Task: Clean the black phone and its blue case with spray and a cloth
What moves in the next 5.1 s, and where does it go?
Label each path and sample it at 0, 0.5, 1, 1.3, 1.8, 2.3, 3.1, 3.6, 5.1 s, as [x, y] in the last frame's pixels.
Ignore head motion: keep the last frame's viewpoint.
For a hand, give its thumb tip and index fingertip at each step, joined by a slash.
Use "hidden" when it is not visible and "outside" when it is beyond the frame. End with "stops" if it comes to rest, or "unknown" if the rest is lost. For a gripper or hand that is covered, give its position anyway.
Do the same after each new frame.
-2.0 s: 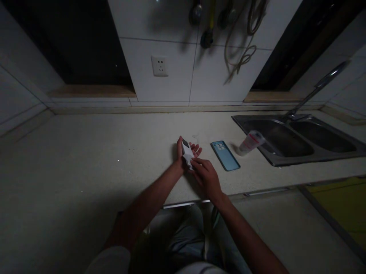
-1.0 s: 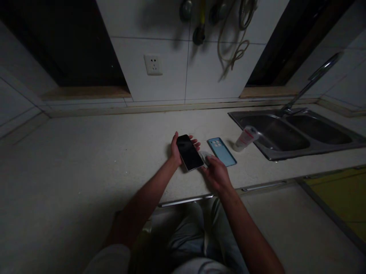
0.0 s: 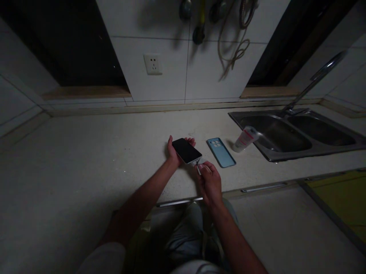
black phone: [186, 151] [186, 150] [185, 150] [184, 150] [183, 149] [200, 148] [205, 153] [204, 154] [208, 154]
blue phone case: [221, 152] [221, 152] [221, 152] [221, 152] [221, 152] [221, 152] [218, 152] [212, 149] [208, 155]
small grey cloth: [198, 165] [193, 166] [192, 169] [199, 168] [196, 150] hidden hidden hidden hidden
right hand: [200, 165]/[204, 164] [194, 161]/[194, 162] [192, 162]/[191, 165] [201, 161]/[202, 164] [202, 155]/[198, 152] [210, 155]/[207, 158] [229, 155]/[227, 155] [217, 156]/[217, 151] [213, 157]/[212, 154]

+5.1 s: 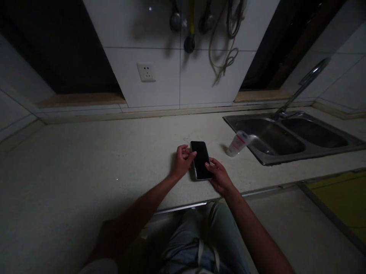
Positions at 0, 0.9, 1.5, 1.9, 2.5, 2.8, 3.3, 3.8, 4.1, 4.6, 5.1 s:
black phone: [201, 160] [198, 163] [199, 158] [200, 157] [205, 157] [201, 158] [199, 159] [199, 159] [199, 159] [200, 155] [182, 154]
blue phone case: [201, 161] [199, 163] [199, 158] [200, 158] [205, 158] [201, 159] [199, 160] [199, 160] [199, 160] [200, 155] [182, 155]
left hand: [197, 153]/[189, 148] [195, 153]/[192, 157] [190, 147]/[189, 151] [185, 143]/[187, 150] [184, 151]/[185, 145] [188, 157]/[187, 153] [185, 151]/[184, 150] [177, 152]/[175, 156] [183, 149]/[182, 152] [184, 147]/[184, 151] [180, 142]/[192, 148]
right hand: [205, 164]/[205, 160] [199, 170]/[201, 161] [200, 172]/[202, 161] [200, 172]/[203, 161] [203, 166]/[207, 160] [201, 167]/[203, 162] [209, 160]/[208, 161] [217, 159]/[215, 160] [207, 160]/[210, 155] [198, 165]/[204, 158] [186, 165]/[188, 152]

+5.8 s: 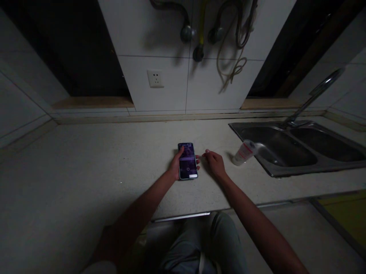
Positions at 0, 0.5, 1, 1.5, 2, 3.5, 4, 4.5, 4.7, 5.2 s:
blue phone case: [188, 161] [186, 160] [185, 160] [184, 158] [185, 158] [190, 153] [189, 153] [184, 154] [183, 153] [185, 155]
left hand: [183, 147]/[193, 152] [180, 147]/[194, 153] [175, 146]/[191, 149] [172, 144]/[187, 151] [178, 145]/[181, 148] [195, 160]/[183, 144] [193, 163]/[187, 145] [188, 164]/[193, 152] [186, 162]/[194, 153] [186, 164]/[192, 155]

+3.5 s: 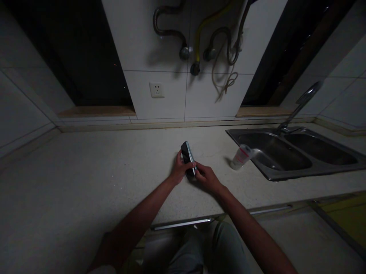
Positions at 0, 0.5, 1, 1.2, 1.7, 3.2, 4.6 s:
black phone: [188, 159] [187, 160] [187, 167] [187, 168] [188, 168] hidden [169, 164]
blue phone case: [190, 158] [192, 157] [186, 159] [184, 159] [187, 160] [221, 153] [206, 164]
left hand: [195, 164]/[184, 150] [194, 167]/[187, 150] [189, 168]/[193, 157] [186, 166]/[194, 158] [187, 168]/[193, 160] unknown
right hand: [194, 171]/[189, 168] [195, 177]/[190, 158] [194, 175]/[192, 159] [191, 172]/[194, 156] [195, 175]/[192, 161] [210, 160]/[212, 155] [206, 166]/[204, 164]

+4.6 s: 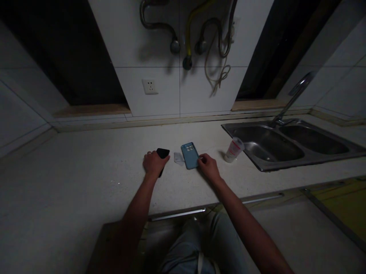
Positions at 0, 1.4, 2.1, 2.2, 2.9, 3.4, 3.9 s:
small grey cloth: [178, 158] [176, 158] [186, 163] [187, 164] [188, 164] [188, 168] [191, 166]
left hand: [169, 156]/[157, 155] [177, 159]/[178, 161] [184, 156]/[182, 159] [182, 156]/[181, 159] [184, 155]/[187, 155] [187, 155]/[191, 159] [186, 154]/[195, 157]
right hand: [199, 160]/[198, 158] [198, 160]/[199, 165] [192, 165]/[193, 165] [194, 162]/[194, 166] [197, 159]/[195, 160] [195, 161]/[194, 162] [196, 162]/[192, 158]

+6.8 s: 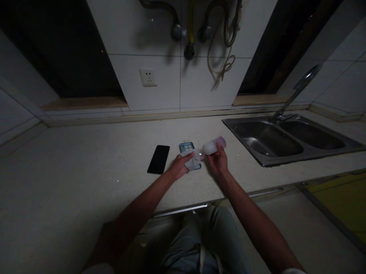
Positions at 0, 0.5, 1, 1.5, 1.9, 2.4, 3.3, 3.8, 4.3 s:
small grey cloth: [192, 160] [190, 161] [191, 162] [191, 162] [186, 161] [188, 163] [186, 158] [181, 153] [186, 156]
clear bottle with pink label: [213, 146] [209, 147] [204, 149] [208, 152] [212, 147] [209, 148] [229, 142] [226, 144] [224, 145]
left hand: [195, 153]/[197, 152] [187, 149]/[194, 149] [188, 150]/[196, 150] [188, 150]/[197, 151] [188, 151]/[189, 152] [189, 152]/[189, 154] [185, 148]/[191, 148] [176, 144]/[185, 142] [182, 144]/[188, 143]
right hand: [218, 142]/[215, 142] [204, 151]/[208, 147] [197, 155]/[201, 151] [202, 153]/[205, 151] [220, 143]/[216, 142] [203, 151]/[209, 146] [221, 143]/[227, 142] [222, 145]/[232, 143] [190, 151]/[191, 143]

